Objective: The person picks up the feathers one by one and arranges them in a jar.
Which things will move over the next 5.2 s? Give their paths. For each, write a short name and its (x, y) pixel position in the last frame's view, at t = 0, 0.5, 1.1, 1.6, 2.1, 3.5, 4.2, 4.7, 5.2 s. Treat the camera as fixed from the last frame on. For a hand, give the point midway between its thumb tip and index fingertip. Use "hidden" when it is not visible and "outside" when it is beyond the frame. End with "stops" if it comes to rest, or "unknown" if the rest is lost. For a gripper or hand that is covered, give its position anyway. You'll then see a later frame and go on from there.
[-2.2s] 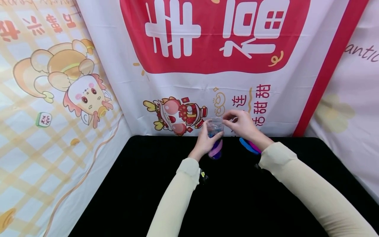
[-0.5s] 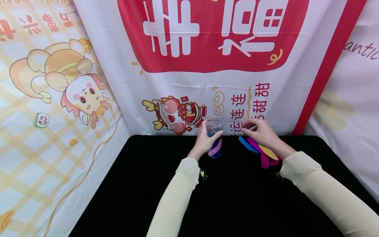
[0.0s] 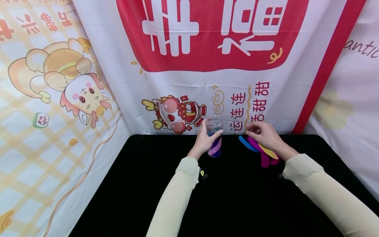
right hand: (243, 131) (247, 134) (251, 135) (256, 138) (259, 140) (263, 147) (262, 148) (261, 147) (259, 144)

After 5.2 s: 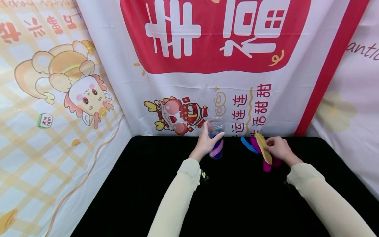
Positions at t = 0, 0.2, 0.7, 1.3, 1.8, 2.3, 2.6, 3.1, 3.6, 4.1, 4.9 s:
yellow feather: (264, 149) (264, 148) (262, 146) (259, 144) (258, 143) (257, 141) (256, 139) (256, 134) (257, 131) (255, 129) (253, 126)
right hand: (261, 146) (261, 145) (260, 144) (257, 142) (255, 141) (254, 140) (254, 137) (254, 133) (254, 129) (253, 126) (251, 123)

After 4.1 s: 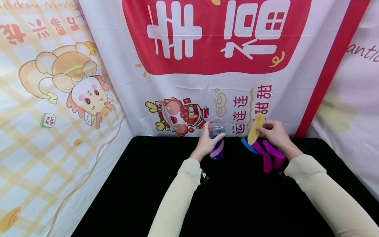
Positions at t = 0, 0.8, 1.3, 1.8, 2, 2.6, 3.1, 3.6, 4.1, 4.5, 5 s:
yellow feather: (256, 130) (254, 127) (253, 125) (252, 123) (252, 122) (249, 118) (247, 116) (245, 114) (244, 113) (242, 111) (239, 109)
right hand: (253, 127) (251, 124) (250, 123) (249, 120) (250, 120) (247, 115) (245, 114) (243, 112) (242, 111) (240, 109) (237, 108)

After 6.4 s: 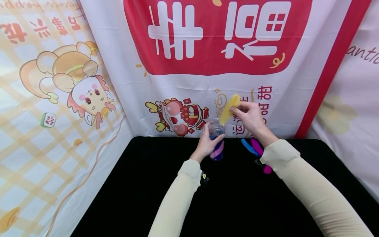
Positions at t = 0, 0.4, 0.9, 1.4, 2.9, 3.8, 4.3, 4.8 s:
yellow feather: (229, 110) (226, 111) (223, 116) (221, 117) (217, 128) (216, 147) stops
right hand: (228, 107) (224, 108) (222, 114) (219, 114) (215, 120) (215, 121) (219, 122) (221, 124)

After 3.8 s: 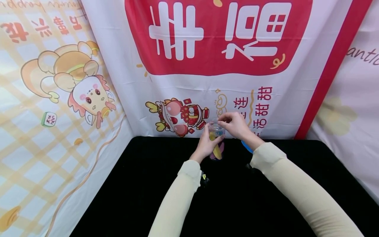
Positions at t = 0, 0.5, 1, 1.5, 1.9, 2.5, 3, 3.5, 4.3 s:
right hand: (215, 121) (219, 122) (221, 124) (226, 126) (229, 127) (237, 131) (245, 138) (250, 139) (260, 147)

